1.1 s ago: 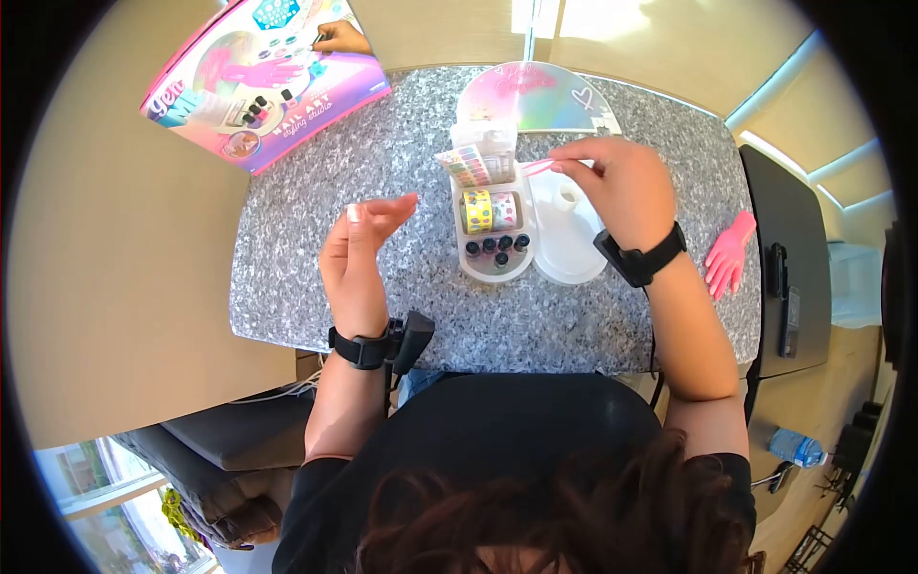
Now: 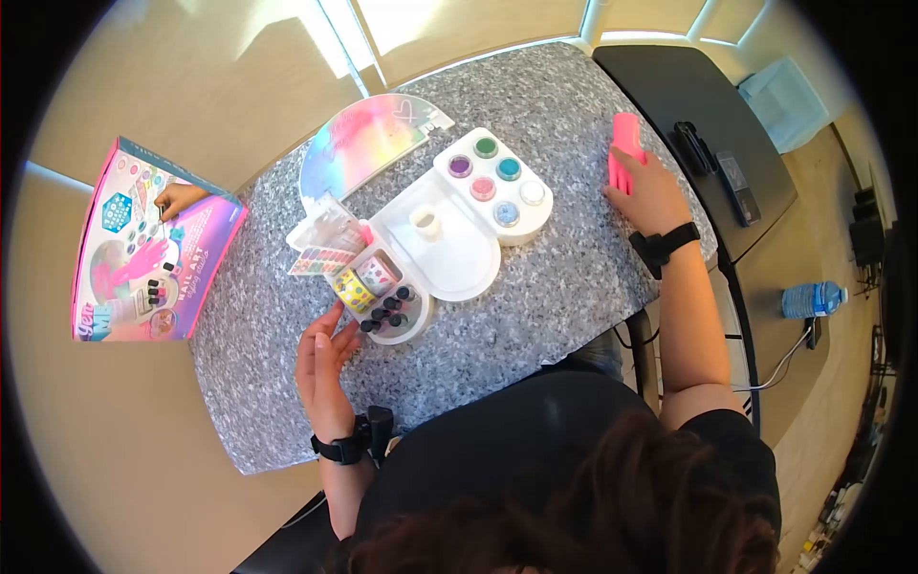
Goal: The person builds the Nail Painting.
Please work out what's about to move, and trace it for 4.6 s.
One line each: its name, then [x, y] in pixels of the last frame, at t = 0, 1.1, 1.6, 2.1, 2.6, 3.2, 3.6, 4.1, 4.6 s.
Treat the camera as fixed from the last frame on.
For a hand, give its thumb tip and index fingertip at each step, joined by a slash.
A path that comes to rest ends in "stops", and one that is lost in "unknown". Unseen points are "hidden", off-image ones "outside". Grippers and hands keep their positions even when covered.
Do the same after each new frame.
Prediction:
pink practice hand: [624, 154] [423, 210] [425, 215] [422, 214] [444, 222] stops
holographic semicircular backdrop: [366, 141] [366, 141] [366, 141] [366, 141] [366, 141] [368, 153] [372, 137] [384, 146] [395, 153]
left hand: [315, 331]/[332, 309] [347, 337]/[339, 311] unknown
right hand: [608, 185]/[621, 142] [433, 258]/[417, 191] [432, 266]/[418, 200] [432, 272]/[413, 211] [440, 66]/[439, 79] [446, 112]/[449, 115] [450, 107]/[444, 94] [455, 110]/[447, 108] [463, 121]/[457, 119]

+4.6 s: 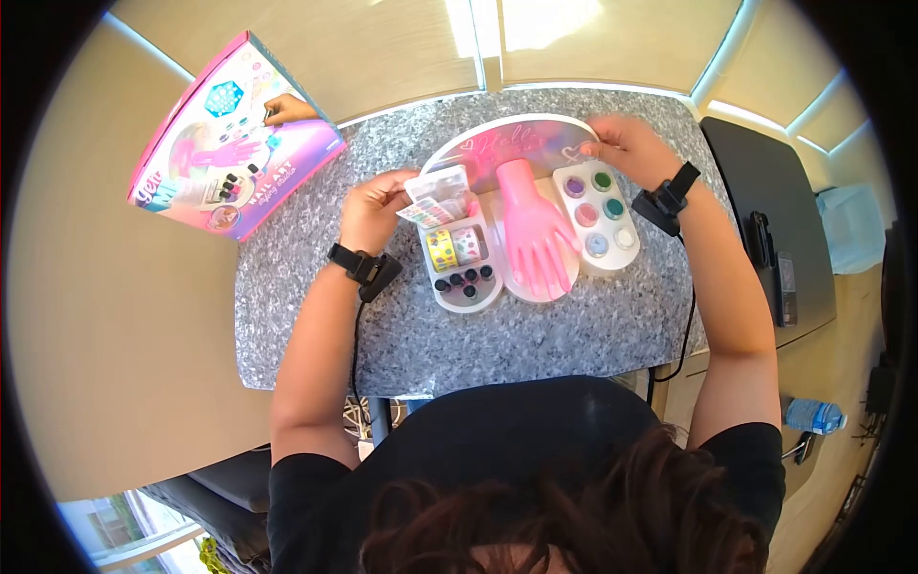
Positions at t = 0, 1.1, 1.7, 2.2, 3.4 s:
pink practice hand: [534, 224] [531, 205] [513, 151] stops
holographic semicircular backdrop: [511, 146] [520, 129] [506, 86] stops
white nail studio tray with supplies: [531, 237] [530, 222] [513, 173] stops
thin pink nail tools: [473, 207] [475, 183] [466, 133] stops
left hand: [414, 191]/[420, 174] [394, 249]/[414, 229] [401, 201]/[401, 175] [371, 193]/[397, 176] [375, 198]/[404, 183]
right hand: [582, 143]/[575, 138] [665, 210]/[632, 195] [645, 161]/[618, 151] [650, 164]/[624, 157] [661, 168]/[634, 161]

